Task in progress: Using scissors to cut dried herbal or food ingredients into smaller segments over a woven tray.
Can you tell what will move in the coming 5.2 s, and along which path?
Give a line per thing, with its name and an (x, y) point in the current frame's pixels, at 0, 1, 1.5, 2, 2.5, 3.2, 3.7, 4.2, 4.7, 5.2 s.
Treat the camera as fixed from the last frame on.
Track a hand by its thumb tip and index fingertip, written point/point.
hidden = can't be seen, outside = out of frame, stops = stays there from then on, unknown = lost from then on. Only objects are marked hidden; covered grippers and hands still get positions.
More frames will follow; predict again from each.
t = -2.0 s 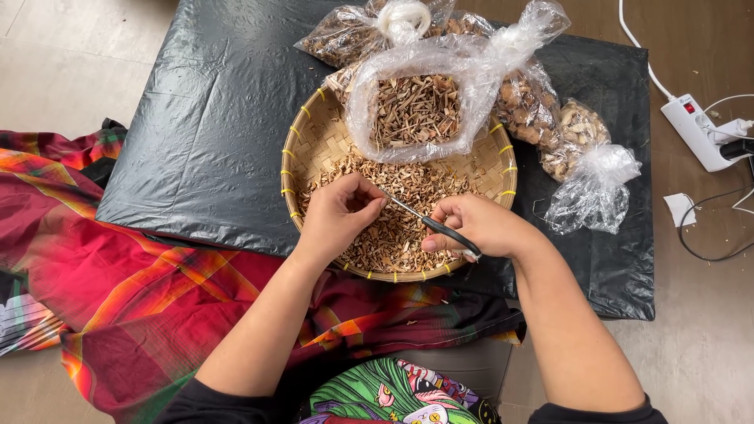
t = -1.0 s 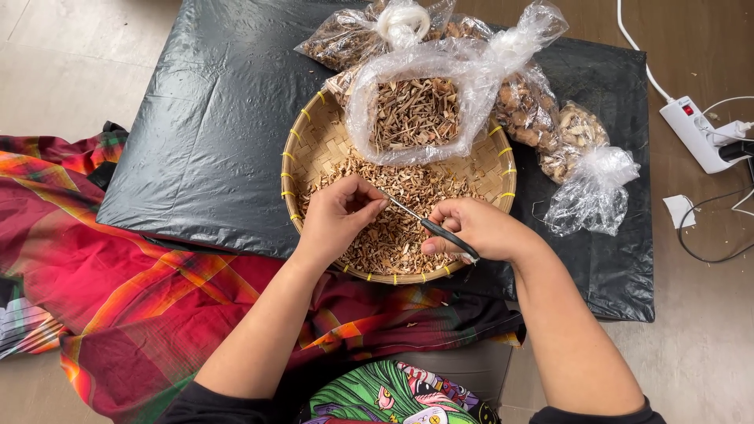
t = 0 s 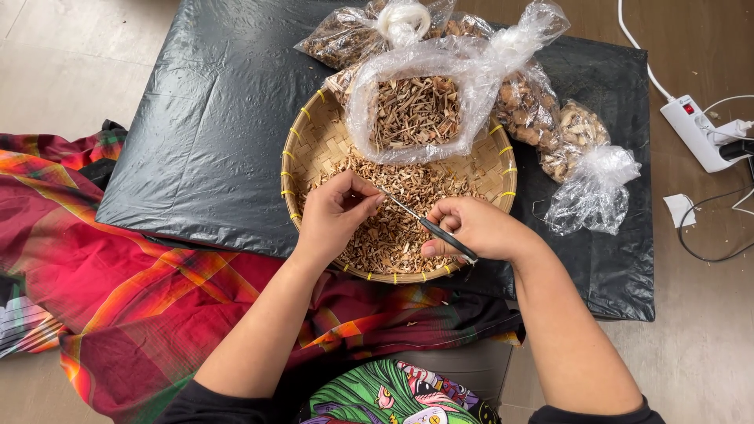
black-handled scissors: (428, 224) (431, 220) (429, 224) (429, 225) (428, 226) (431, 222) (445, 190) (457, 192) stops
left hand: (379, 199)/(373, 196) (376, 202)/(374, 196) (376, 204)/(376, 199) (376, 201)/(376, 198) (377, 204)/(374, 201) (378, 207)/(374, 202) (375, 201)/(382, 197) (403, 168)/(408, 166) (423, 132)/(432, 136) (427, 121)/(429, 120)
right hand: (422, 256)/(431, 236) (424, 251)/(433, 234) (423, 252)/(432, 236) (421, 259)/(431, 236) (421, 258)/(429, 241) (425, 248)/(432, 240) (436, 206)/(462, 186) (443, 205)/(472, 191) (449, 197)/(476, 189) (449, 196)/(476, 188)

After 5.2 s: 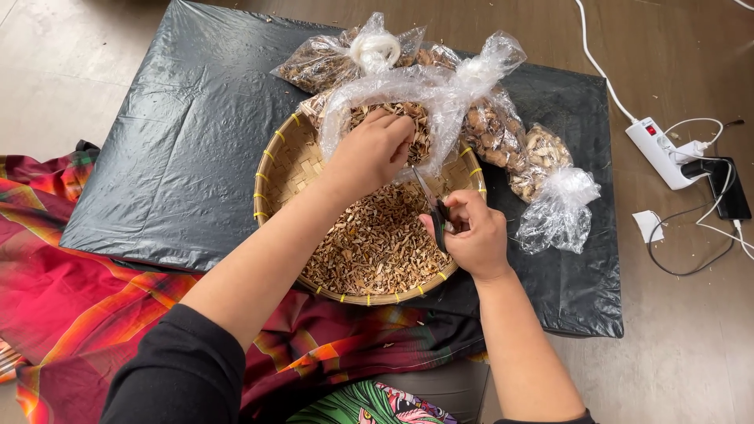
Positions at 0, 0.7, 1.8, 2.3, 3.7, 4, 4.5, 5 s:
black-handled scissors: (435, 208) (436, 205) (391, 233) (395, 238) stops
small dried herb stick: hidden (403, 136) (366, 215) (366, 217) (364, 217) (366, 218) (360, 213) (363, 213)
left hand: (401, 142)/(403, 141) (398, 149)/(395, 137) (362, 218)/(353, 214) (363, 217)/(355, 215) (362, 218)/(359, 217) (365, 220)/(360, 219) (358, 216)/(357, 214) (359, 212)/(355, 213)
right hand: (423, 214)/(448, 207) (426, 210)/(451, 203) (376, 261)/(404, 231) (386, 261)/(408, 238) stops

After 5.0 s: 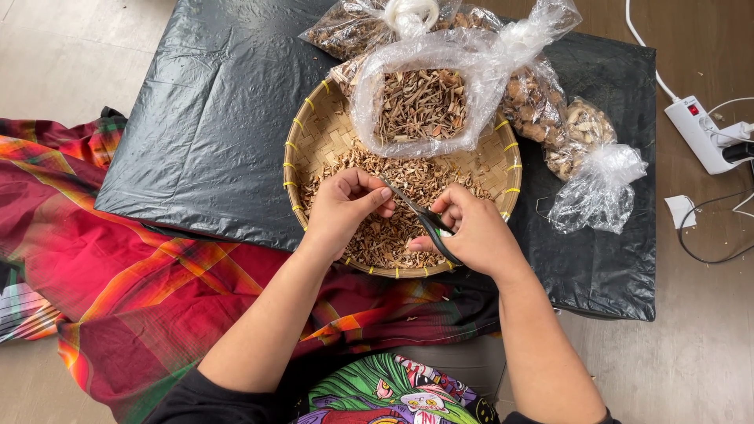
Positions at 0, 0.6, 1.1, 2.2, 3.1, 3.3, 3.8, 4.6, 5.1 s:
left hand: (388, 190)/(383, 191) (388, 184)/(390, 197) (386, 198)/(390, 208) (386, 189)/(389, 200) (384, 194)/(390, 204) (377, 186)/(386, 195) (379, 184)/(388, 192) (385, 196)/(391, 204) (384, 199)/(388, 210)
right hand: (412, 245)/(435, 213) (417, 241)/(436, 211) (421, 239)/(435, 218) (423, 242)/(433, 218) (421, 243)/(436, 220) (419, 248)/(434, 215) (418, 248)/(432, 216) (422, 244)/(435, 220) (427, 241)/(438, 230)

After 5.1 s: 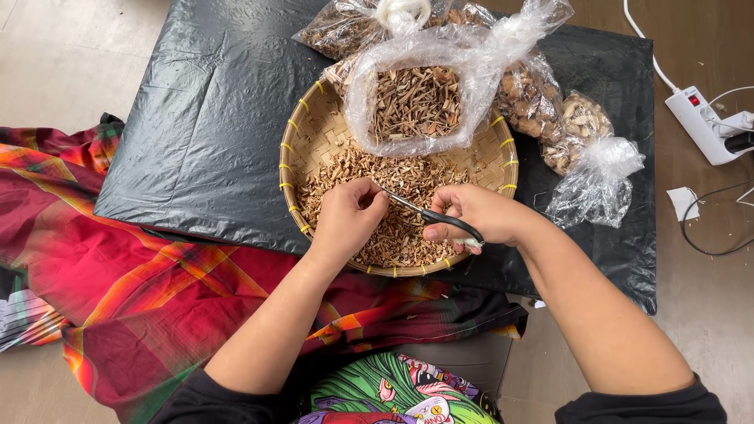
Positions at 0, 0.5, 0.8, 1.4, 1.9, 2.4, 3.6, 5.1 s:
black-handled scissors: (431, 216) (431, 218) (430, 219) (429, 216) (431, 208) (458, 177) (471, 181) (470, 181)
left hand: (381, 197)/(385, 207) (380, 198)/(384, 209) (384, 200)/(387, 212) (382, 200)/(384, 212) (387, 202)/(382, 204) (378, 198)/(383, 190) (386, 110)/(385, 106) (404, 107)/(399, 105)
right hand: (424, 238)/(435, 226) (424, 240)/(436, 227) (422, 243)/(433, 227) (422, 239)/(435, 228) (423, 237)/(433, 211) (441, 187)/(468, 167) (457, 188)/(482, 176) (456, 189)/(480, 176)

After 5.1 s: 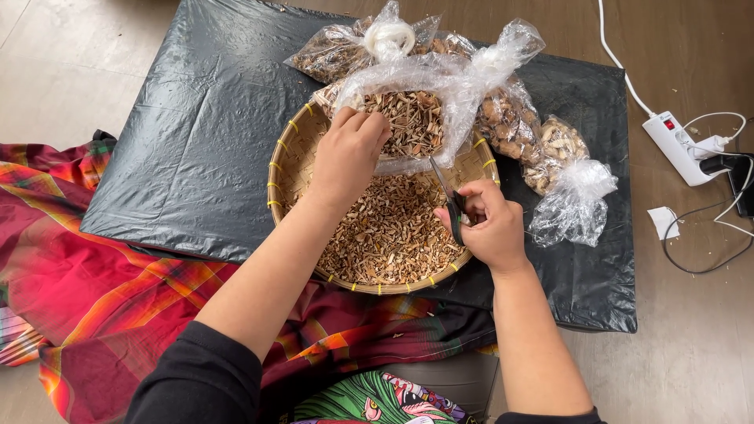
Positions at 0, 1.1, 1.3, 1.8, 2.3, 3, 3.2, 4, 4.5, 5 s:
black-handled scissors: (452, 201) (446, 203) (430, 216) (406, 245) (410, 238) stops
small dried herb stick: (388, 132) (377, 192) (369, 205) (376, 219) (373, 214) stops
left hand: (388, 130)/(383, 128) (379, 201)/(379, 194) (370, 210)/(367, 204) (370, 225)/(367, 222) (365, 219)/(367, 213) (361, 220)/(365, 217) (360, 219)/(365, 217) (362, 221)/(364, 218) (359, 216)/(361, 215) (363, 222)/(363, 220)
right hand: (439, 209)/(462, 196) (428, 216)/(460, 189) (412, 236)/(440, 204) (393, 270)/(411, 242) (401, 263)/(415, 245) (401, 254)/(416, 251) (401, 251)/(417, 253) (403, 254)/(416, 252) stops

